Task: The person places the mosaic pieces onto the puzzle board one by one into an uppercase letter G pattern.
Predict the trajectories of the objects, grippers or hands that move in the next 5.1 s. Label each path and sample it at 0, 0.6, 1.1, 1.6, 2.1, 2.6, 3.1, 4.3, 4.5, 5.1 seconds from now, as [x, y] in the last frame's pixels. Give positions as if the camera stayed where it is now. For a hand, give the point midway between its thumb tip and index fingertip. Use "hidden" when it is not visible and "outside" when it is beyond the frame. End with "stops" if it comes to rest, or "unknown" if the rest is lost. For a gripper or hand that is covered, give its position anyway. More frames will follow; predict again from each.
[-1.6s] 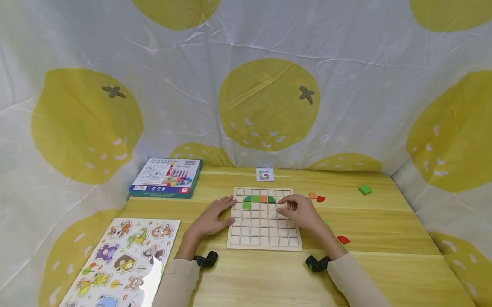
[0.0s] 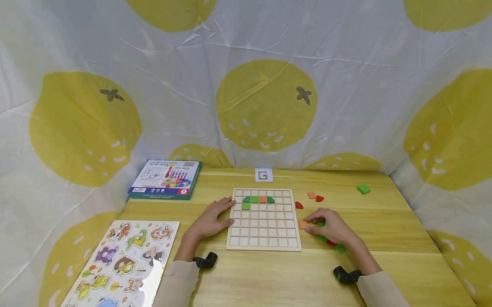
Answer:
orange square tile: [304, 225] [298, 217] [286, 214] [268, 212] [250, 214] [245, 214] stops
right hand: [300, 227] [295, 221] [283, 217] [263, 216] [246, 215] [241, 214] [241, 214] [291, 216] [299, 218] [318, 226]

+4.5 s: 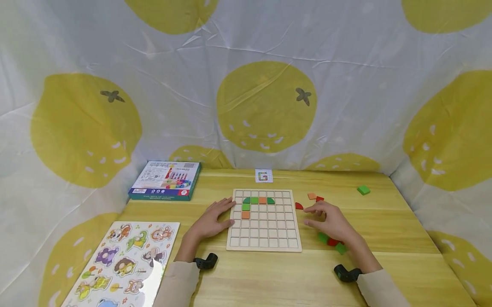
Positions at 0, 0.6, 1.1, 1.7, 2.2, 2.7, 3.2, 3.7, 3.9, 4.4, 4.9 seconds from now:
green square tile: [322, 225] [322, 225] [322, 225] [314, 220] [297, 215] [277, 216] [255, 220] [245, 222] stops
right hand: [299, 219] [318, 227] [320, 227] [311, 222] [296, 219] [274, 218] [252, 223] [242, 224] [241, 225] [242, 225] [253, 219]

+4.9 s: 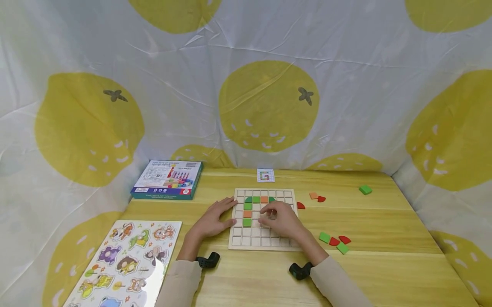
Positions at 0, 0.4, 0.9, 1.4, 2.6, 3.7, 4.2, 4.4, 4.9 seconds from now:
red quarter-circle tile: [321, 199] [321, 199] [321, 199] [321, 198] [318, 204] [272, 219] [252, 226] [249, 228] [248, 225]
right hand: [254, 218] [277, 211] [308, 200] [319, 202] [315, 207] [269, 223] [248, 230] [245, 232] [242, 229]

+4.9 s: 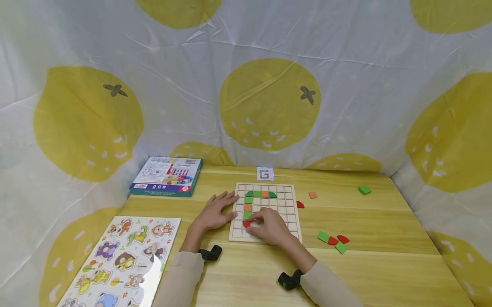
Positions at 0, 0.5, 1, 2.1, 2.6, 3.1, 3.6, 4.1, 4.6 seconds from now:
green square tile: [324, 237] [324, 237] [324, 237] [324, 237] [324, 237] [325, 233] [325, 231] [318, 227] [303, 218]
right hand: [241, 227] [242, 226] [243, 225] [306, 220] [319, 227] [320, 235] [319, 234] [314, 228] [298, 222]

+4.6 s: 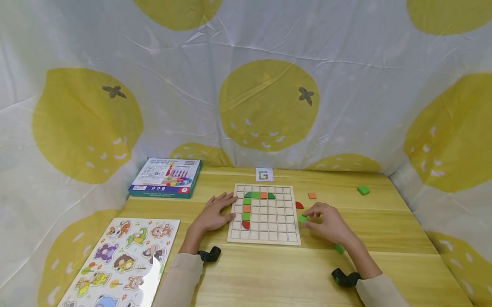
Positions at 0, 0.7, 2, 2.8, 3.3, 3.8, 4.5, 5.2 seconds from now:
green square tile: [302, 218] [273, 219] [254, 225] stops
right hand: [297, 223] [268, 222] [248, 227] [263, 220] [289, 212] [305, 202] [309, 197] [310, 202]

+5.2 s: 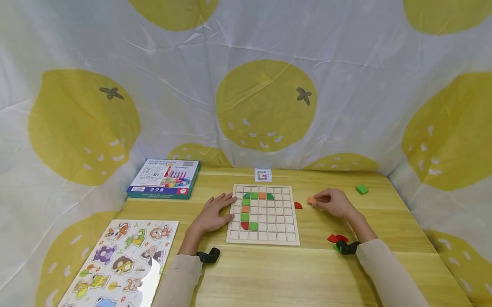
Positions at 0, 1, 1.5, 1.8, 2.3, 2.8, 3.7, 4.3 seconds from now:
orange square tile: [311, 200] [294, 213] [275, 220] [268, 222] [262, 226] stops
right hand: [309, 201] [289, 216] [272, 223] [264, 226] [259, 228] [259, 229] [284, 224] [316, 227]

